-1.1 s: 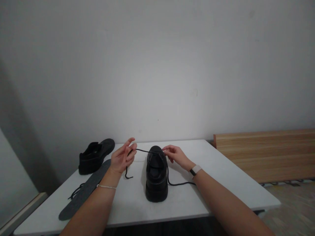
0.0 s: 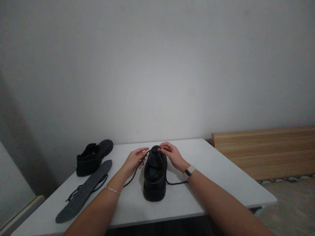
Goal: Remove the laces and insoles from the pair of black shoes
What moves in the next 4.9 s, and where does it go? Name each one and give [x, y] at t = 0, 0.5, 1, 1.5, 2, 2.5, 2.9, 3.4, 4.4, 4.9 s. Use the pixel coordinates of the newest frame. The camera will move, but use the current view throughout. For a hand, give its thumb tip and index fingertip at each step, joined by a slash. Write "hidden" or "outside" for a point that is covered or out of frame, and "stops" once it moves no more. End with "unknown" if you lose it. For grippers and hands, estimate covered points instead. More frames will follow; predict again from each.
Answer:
black shoe: [155, 174] [155, 174] [155, 174] [155, 174] [155, 174] [155, 174] [155, 174] [155, 177] [159, 179] [161, 183]
black shoelace: [154, 151] [154, 150] [155, 143] [153, 138] [122, 146] [100, 158] [100, 178] [93, 180] stops
left hand: [149, 152]/[150, 150] [150, 151]/[149, 152] [141, 148]/[138, 146] [133, 146]/[131, 149] [122, 121]/[122, 125] [105, 142]/[104, 144] [105, 179]/[106, 174] [145, 166]/[146, 150] [156, 149]/[155, 156] [155, 145]/[157, 147]
right hand: [160, 149]/[161, 147] [161, 150]/[161, 146] [174, 141]/[174, 138] [183, 131]/[185, 130] [141, 131]/[137, 130] [137, 151]/[133, 153] [150, 164]/[146, 167] [157, 170]/[156, 155] [163, 163]/[159, 164] unknown

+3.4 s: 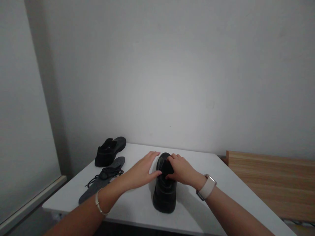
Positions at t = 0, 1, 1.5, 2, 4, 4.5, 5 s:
black shoe: [165, 184] [171, 188] [170, 192] [171, 192] [148, 142] [131, 149] [131, 154]
left hand: [158, 171]/[161, 155] [169, 156]/[167, 163] [168, 151]/[169, 154] [165, 152]/[167, 157] unknown
right hand: [168, 178]/[168, 162] [176, 172]/[173, 172] unknown

